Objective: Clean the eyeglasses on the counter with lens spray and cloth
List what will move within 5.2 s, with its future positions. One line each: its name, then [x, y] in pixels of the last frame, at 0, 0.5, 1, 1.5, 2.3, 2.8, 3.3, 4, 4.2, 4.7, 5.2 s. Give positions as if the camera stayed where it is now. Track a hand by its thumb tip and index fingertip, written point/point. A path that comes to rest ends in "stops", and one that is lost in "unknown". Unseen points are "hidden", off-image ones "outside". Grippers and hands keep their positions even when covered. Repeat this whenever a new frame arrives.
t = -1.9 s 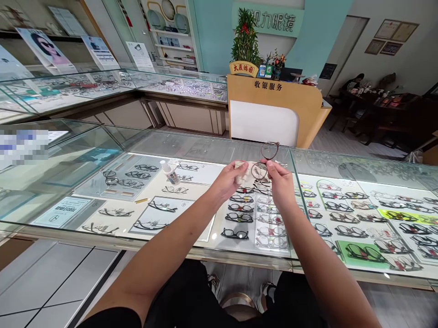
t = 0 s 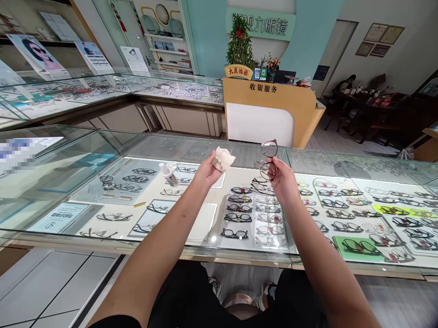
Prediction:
brown round-frame eyeglasses: [269, 159] [268, 159] [263, 164] [263, 171] [270, 143] hidden hidden hidden hidden hidden hidden
left hand: [217, 152]/[217, 150] [218, 164]/[217, 154] [227, 166]/[222, 151] [256, 181]/[251, 162] [257, 162]/[242, 131] unknown
right hand: [274, 157]/[272, 165] [273, 158]/[271, 166] [267, 160]/[262, 169] [264, 169]/[262, 179] [280, 170]/[310, 135] unknown

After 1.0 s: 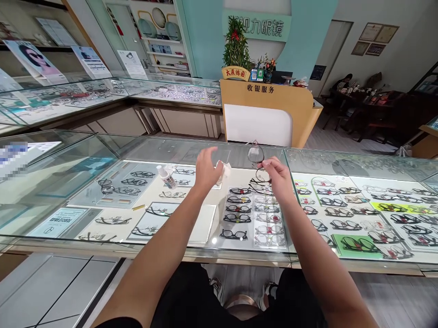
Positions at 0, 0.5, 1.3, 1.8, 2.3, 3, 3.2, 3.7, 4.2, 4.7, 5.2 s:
brown round-frame eyeglasses: [259, 164] [259, 171] [263, 143] hidden hidden hidden hidden hidden hidden [293, 107] [253, 160]
left hand: [225, 167]/[219, 152] [253, 182]/[248, 163] [251, 162]/[235, 132] unknown
right hand: [263, 160]/[259, 170] [261, 169]/[259, 179] [274, 170]/[302, 135] unknown

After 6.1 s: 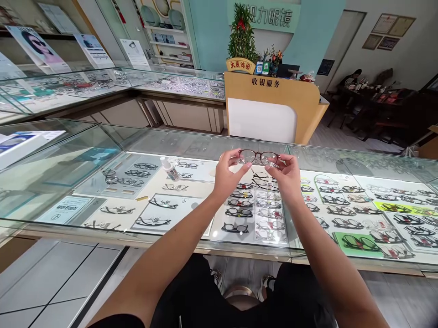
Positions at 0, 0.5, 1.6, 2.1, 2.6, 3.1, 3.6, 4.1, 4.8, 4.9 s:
brown round-frame eyeglasses: [258, 158] [257, 157] [264, 174] [261, 171] [257, 169] [256, 164] [267, 173] stops
thin light-frame eyeglasses with tag: [272, 164] [272, 164] [272, 164] [272, 164] [272, 164] [274, 162] [281, 164] [278, 164] stops
left hand: [251, 164]/[241, 151] [250, 163]/[239, 149] [258, 178]/[254, 158] [255, 173]/[253, 154] [259, 171]/[256, 172] [258, 165]/[254, 167] [270, 167]/[270, 167] [269, 169]/[269, 170] [269, 164]/[269, 165] [269, 162]/[269, 163]
right hand: [266, 166]/[280, 158] [265, 166]/[278, 158] [267, 173]/[264, 174] [267, 172]/[266, 175] [258, 172]/[258, 172] [285, 152]/[296, 169] [312, 144]/[302, 166] [302, 145]/[293, 158] [307, 144]/[294, 159] [311, 143]/[295, 160]

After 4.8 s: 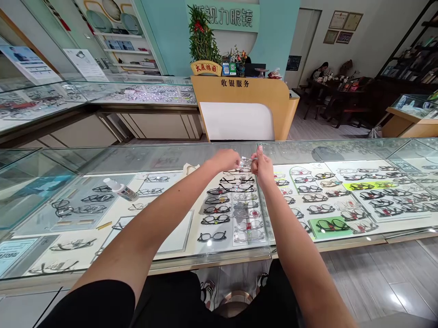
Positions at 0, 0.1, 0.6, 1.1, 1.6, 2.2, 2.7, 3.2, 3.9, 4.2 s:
thin light-frame eyeglasses with tag: [244, 165] [245, 165] [244, 164] [234, 150] [215, 165] [216, 168] [216, 169] [214, 165] [214, 162] [212, 162]
left hand: [236, 167]/[237, 168] [236, 165]/[237, 165] [236, 165]/[237, 165] [232, 151]/[230, 154] [211, 173]/[212, 174] [214, 178]/[216, 179] [215, 178]/[216, 180] [210, 173]/[211, 175] [208, 170]/[208, 173] [207, 170]/[207, 173]
right hand: [260, 143]/[253, 159] [264, 142]/[255, 160] [256, 149]/[257, 153] [246, 157]/[252, 152] [218, 179]/[225, 169] [216, 181]/[224, 171] [217, 183]/[226, 174] [228, 173]/[234, 168] [235, 166]/[240, 164] [230, 171]/[230, 168]

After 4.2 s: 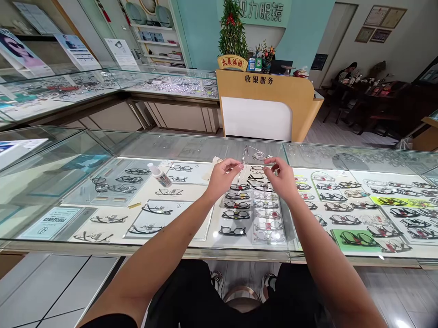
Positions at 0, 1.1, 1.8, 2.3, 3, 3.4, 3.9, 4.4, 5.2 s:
thin light-frame eyeglasses with tag: [253, 157] [256, 155] [232, 156] [259, 164] [275, 153] [282, 149] [274, 154] [262, 160] [266, 155]
small lens spray bottle: [160, 176] [160, 176] [160, 176] [160, 176] [157, 175] [156, 174] [222, 163] [232, 172] [243, 179]
left hand: [244, 165]/[242, 167] [245, 165]/[243, 167] [235, 157]/[234, 159] [252, 173]/[251, 175] [176, 154]/[170, 148] [168, 177]/[156, 172] [221, 143]/[226, 164] [235, 157]/[238, 178] [249, 168]/[246, 187]
right hand: [266, 168]/[265, 165] [261, 169]/[263, 171] [265, 163]/[276, 175] [245, 179]/[242, 171] [266, 164]/[263, 165] [273, 162]/[267, 164] [268, 164]/[263, 167] [253, 173]/[249, 181] [264, 164]/[259, 171]

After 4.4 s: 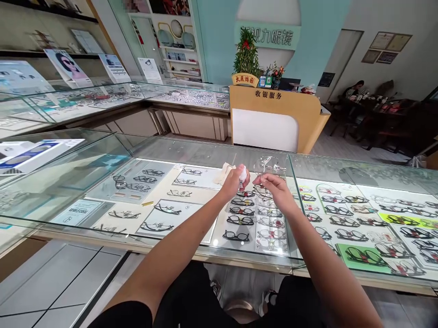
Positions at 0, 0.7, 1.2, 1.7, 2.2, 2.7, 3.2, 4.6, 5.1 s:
cream cleaning cloth: [225, 172] [225, 172] [225, 172] [225, 172] [225, 172] [229, 173] [229, 169] [251, 170] [257, 171]
thin light-frame eyeglasses with tag: [269, 167] [273, 162] [275, 160] [274, 161] [276, 161] [276, 159] [277, 159] [262, 171] [257, 172]
small lens spray bottle: [242, 176] [251, 182] [227, 162] [196, 161] stops
left hand: [245, 163]/[246, 182] [257, 173]/[253, 191] [238, 158]/[237, 169] [209, 158]/[201, 158] [201, 158]/[189, 148] [216, 188]/[224, 183] [233, 163]/[226, 170] [251, 168]/[251, 172] [253, 169]/[252, 177]
right hand: [260, 178]/[257, 185] [271, 171]/[266, 177] [275, 169]/[269, 174] [276, 169]/[271, 174] [277, 168]/[273, 173] [278, 168]/[274, 173] [278, 168]/[274, 172] [256, 182]/[251, 189] [254, 182]/[249, 189]

